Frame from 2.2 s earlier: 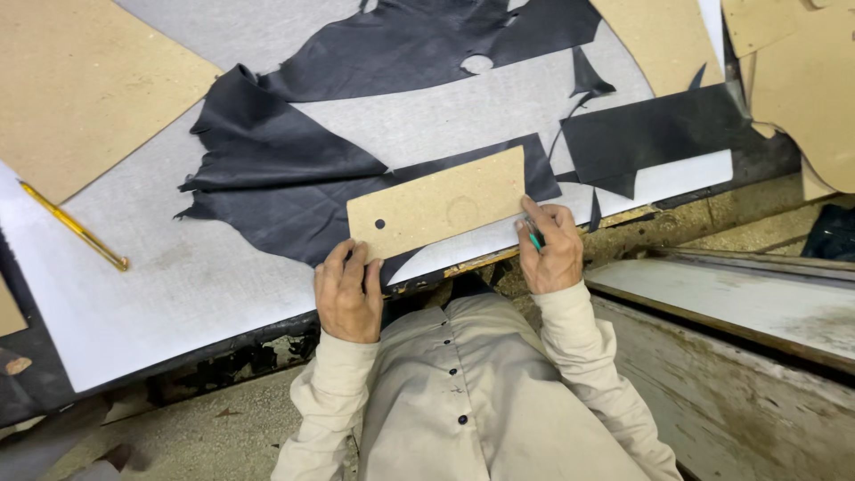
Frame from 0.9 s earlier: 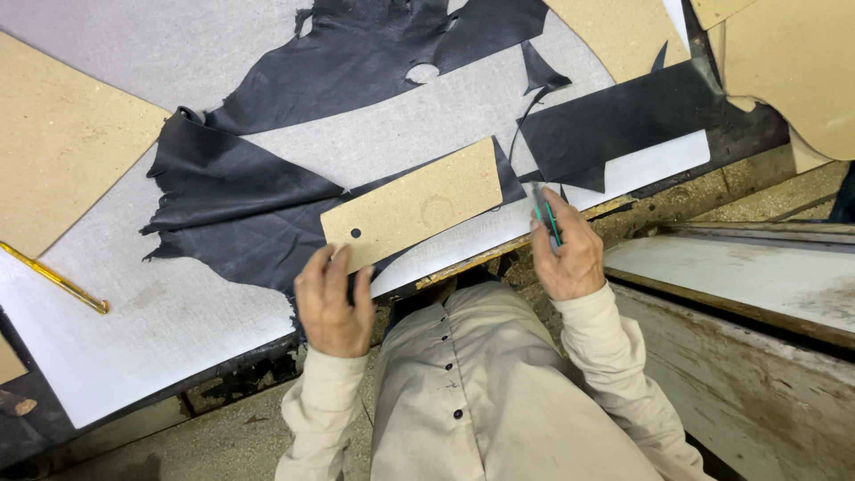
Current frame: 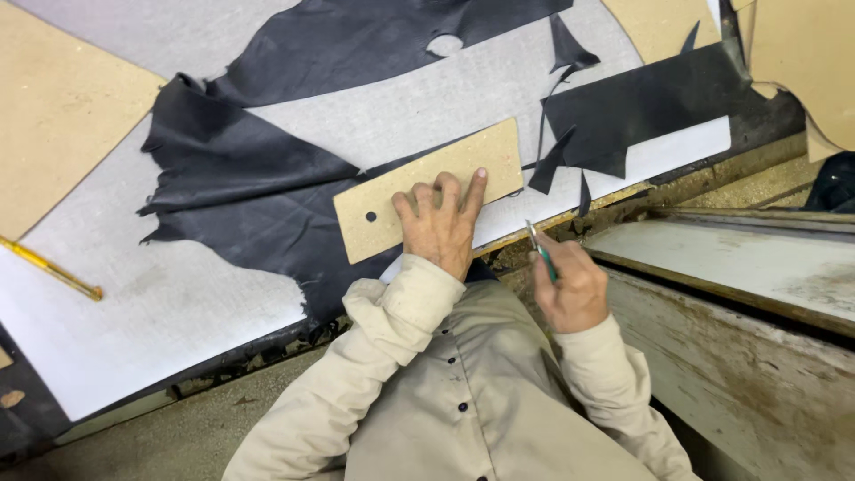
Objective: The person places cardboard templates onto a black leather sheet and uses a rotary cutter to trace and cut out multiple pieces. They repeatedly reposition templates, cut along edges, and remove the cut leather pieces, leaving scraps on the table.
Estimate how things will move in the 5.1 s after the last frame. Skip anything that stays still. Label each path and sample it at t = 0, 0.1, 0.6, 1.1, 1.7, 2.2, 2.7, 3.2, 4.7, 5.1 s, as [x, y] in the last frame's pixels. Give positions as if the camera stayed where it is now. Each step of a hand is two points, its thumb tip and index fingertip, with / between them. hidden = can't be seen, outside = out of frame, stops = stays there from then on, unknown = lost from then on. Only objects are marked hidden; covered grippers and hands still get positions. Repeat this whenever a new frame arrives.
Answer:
long rectangular cardboard template with hole: [427, 187] [425, 192] [429, 188] [426, 193] [422, 193] [435, 197] [432, 193] [431, 190] [341, 53] [341, 53]
green-handled cutting knife: [541, 251] [559, 242] [332, 190] [585, 101] [332, 269] [364, 267] [395, 265] [593, 200] [792, 97] [777, 116]
large ragged black leather sheet: [254, 174] [254, 174] [254, 174] [254, 174] [254, 174] [254, 174] [254, 174] [254, 174] [219, 182] [211, 187]
rectangular dark leather panel: [641, 100] [641, 100] [641, 100] [641, 100] [641, 100] [641, 100] [641, 100] [641, 100] [624, 117] [627, 117]
rectangular dark leather panel: hidden hidden hidden hidden hidden hidden hidden hidden [435, 197] [417, 213]
left hand: [460, 217]/[480, 172] [454, 222]/[469, 178] [495, 294]/[442, 214] [499, 298]/[454, 206] [369, 217]/[423, 184] [411, 216]/[432, 178] [416, 206]/[437, 170] [396, 200]/[451, 176] [378, 207]/[354, 208] [369, 215]/[354, 209]
right hand: [537, 253]/[538, 232] [549, 240]/[559, 221] [352, 195]/[316, 183] [559, 105]/[535, 103] [326, 268]/[326, 248] [321, 304]/[316, 281] [353, 290]/[322, 271] [553, 213]/[533, 195] [741, 105]/[760, 108] [719, 121]/[740, 127]

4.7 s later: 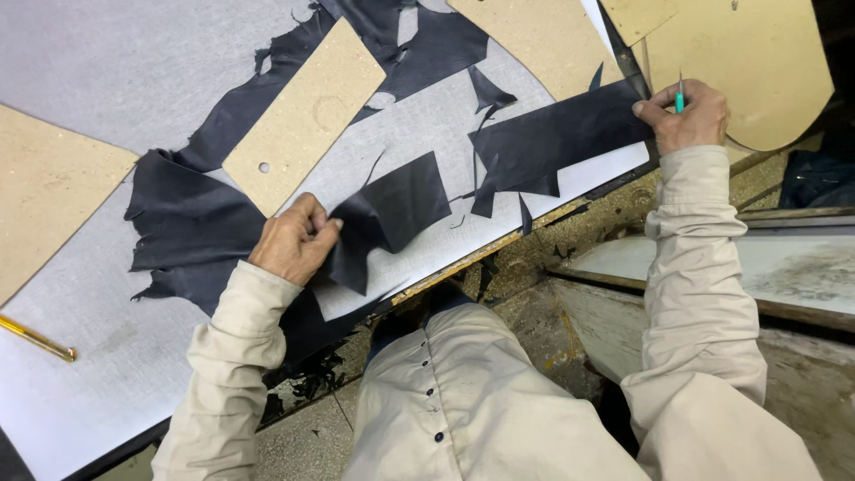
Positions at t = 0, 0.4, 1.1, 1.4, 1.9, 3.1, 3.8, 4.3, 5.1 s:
green-handled cutting knife: [679, 98] [671, 115] [503, 202] [421, 245] [374, 290] [446, 185] [346, 193] [271, 199] [250, 202]
large ragged black leather sheet: [200, 220] [195, 226] [178, 235] [172, 235] [160, 236] [190, 245] [2, 306] [2, 306] [103, 196]
rectangular dark leather panel: [561, 134] [563, 134] [615, 97] [451, 145] [369, 230] [380, 222] [479, 189] [268, 281] outside
rectangular dark leather panel: [387, 214] [373, 230] [351, 234] [336, 250] [344, 235] [352, 202] [471, 196] [245, 293] outside
left hand: [337, 227]/[318, 230] [332, 235]/[319, 232] [287, 266]/[276, 251] [295, 263]/[281, 247] [314, 286]/[293, 248] [339, 264]/[278, 209] [360, 323]/[280, 228] [249, 326]/[253, 294] outside
right hand: [641, 110]/[657, 110] [627, 125]/[647, 128] [651, 100]/[663, 108] [393, 228]/[411, 219] [366, 282]/[362, 244] [424, 186]/[420, 168] [474, 190]/[472, 178] [242, 237]/[234, 225] [225, 221]/[238, 223]

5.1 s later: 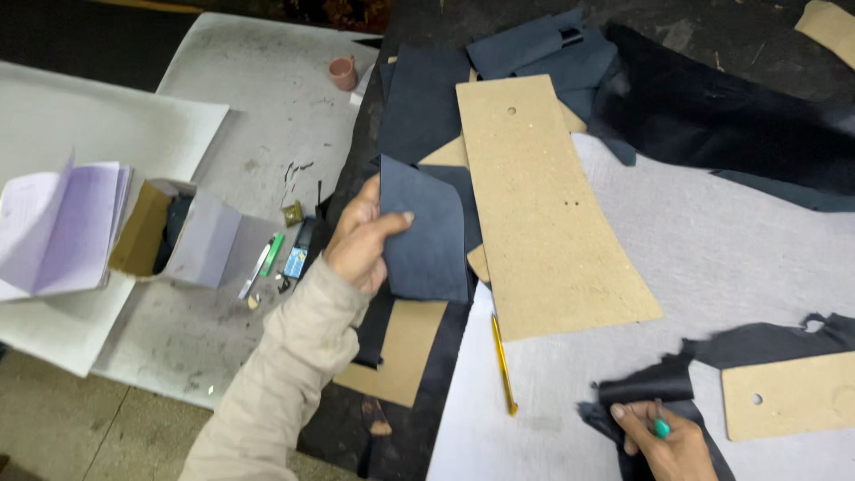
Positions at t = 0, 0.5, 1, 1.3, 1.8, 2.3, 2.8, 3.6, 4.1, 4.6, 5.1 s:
green-handled cutting knife: [660, 424] [668, 433] [676, 443] outside outside outside outside outside outside outside outside
large ragged black leather sheet: [655, 394] [658, 385] [662, 376] [710, 444] outside outside outside outside outside outside outside
rectangular dark leather panel: [425, 234] outside [455, 27] [455, 27] hidden hidden hidden hidden hidden hidden hidden
rectangular dark leather panel: [425, 240] outside [452, 33] [452, 33] hidden hidden hidden hidden hidden hidden hidden
left hand: [406, 220]/[413, 172] outside [431, 43]/[410, 5] [485, 328]/[491, 303] outside/[638, 423] [706, 463]/[707, 421] [690, 406]/[674, 400] [678, 463]/[664, 416] [623, 460]/[635, 440] outside outside/[635, 429]

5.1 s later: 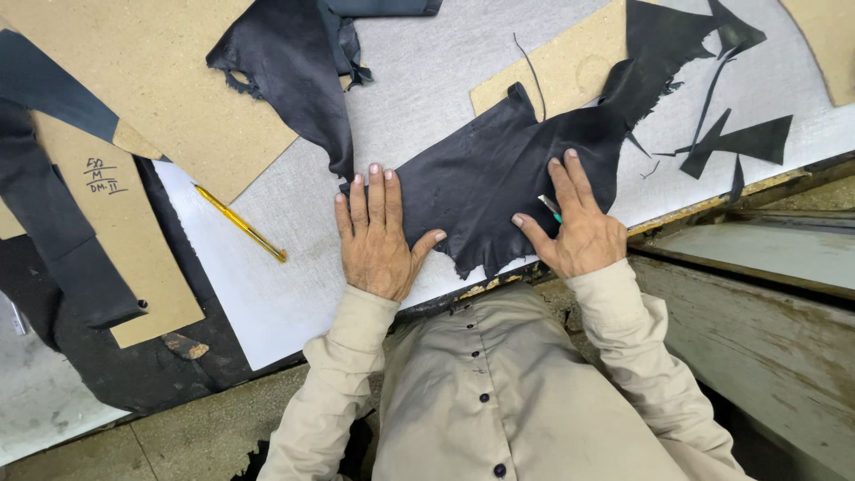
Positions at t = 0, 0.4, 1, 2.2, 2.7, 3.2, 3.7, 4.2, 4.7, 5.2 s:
green-handled cutting knife: [553, 210] [621, 216] [779, 198] hidden hidden outside outside outside [641, 140] [637, 250]
large ragged black leather sheet: [481, 187] [508, 189] [518, 158] stops
rounded rectangular cardboard template: hidden hidden outside hidden hidden outside outside outside [551, 184] [557, 180]
left hand: [446, 235]/[387, 173] [445, 239]/[389, 177] [573, 213]/[532, 144] [627, 169]/[556, 130] [563, 217]/[481, 213] [688, 209]/[637, 168] [638, 178]/[564, 146] [701, 242]/[654, 193] [476, 255]/[457, 240] [477, 252]/[465, 229]
right hand: [519, 220]/[560, 163] [566, 239]/[640, 170] [764, 183]/[822, 151] unknown

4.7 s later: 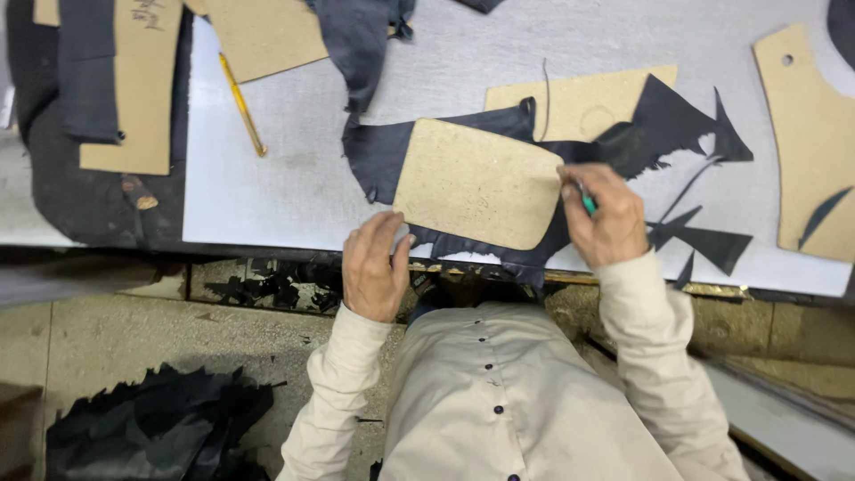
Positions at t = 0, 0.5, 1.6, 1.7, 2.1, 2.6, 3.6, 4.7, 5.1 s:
long rectangular cardboard template with hole: [583, 107] [583, 107] [558, 109] [557, 110] [559, 114] [680, 35] [655, 8] stops
green-handled cutting knife: [585, 199] [551, 300] [575, 91] [574, 92] [566, 101] [748, 9] [571, 242] [594, 288] [540, 341]
rounded rectangular cardboard template: [478, 183] [496, 195] [492, 193] [493, 193] [495, 194] [493, 193] [496, 187] [481, 189] [488, 188]
left hand: [408, 237]/[397, 215] [414, 238]/[410, 211] [431, 242]/[425, 222] [432, 241]/[425, 222] [431, 242]/[425, 221] [432, 242]/[424, 221] [412, 238]/[410, 217] [427, 259]/[418, 233] [475, 254]/[481, 214]
right hand: [566, 194]/[559, 170] [550, 302]/[552, 253] [566, 130]/[571, 62] [565, 129]/[567, 61] [568, 154]/[569, 70] [712, 11]/outside [559, 239]/[572, 202] [574, 267]/[588, 237] [533, 327]/[525, 313]

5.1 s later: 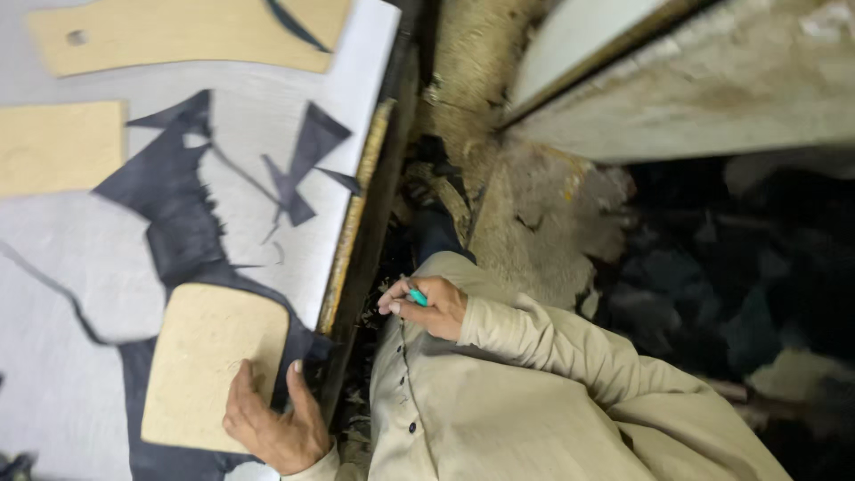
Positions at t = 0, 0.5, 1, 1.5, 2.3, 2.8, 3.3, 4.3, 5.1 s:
long rectangular cardboard template with hole: [53, 147] [53, 147] [53, 147] [38, 123] [619, 206] hidden hidden hidden hidden
green-handled cutting knife: [415, 295] [457, 349] [257, 141] [58, 59] [617, 260] [504, 199] [340, 293] [346, 288] [152, 381]
rounded rectangular cardboard template: [214, 367] [209, 370] [224, 353] [224, 353] [224, 353] [224, 353] [224, 353] [230, 345] [243, 325]
left hand: [298, 370]/[250, 365] [311, 363]/[276, 345] [378, 402]/[364, 389] [403, 362]/[389, 354] [431, 396]/[419, 400] [385, 427]/[375, 420] [265, 423]/[243, 425] [275, 419]/[255, 418] [296, 296]/[228, 337]
right hand: [396, 306]/[384, 304] [461, 353]/[451, 336] [242, 150]/[219, 114] [96, 118]/[71, 55] [601, 225]/[602, 229] [508, 211]/[506, 204] [345, 292]/[295, 280] [351, 290]/[300, 273] [165, 364]/[139, 383]

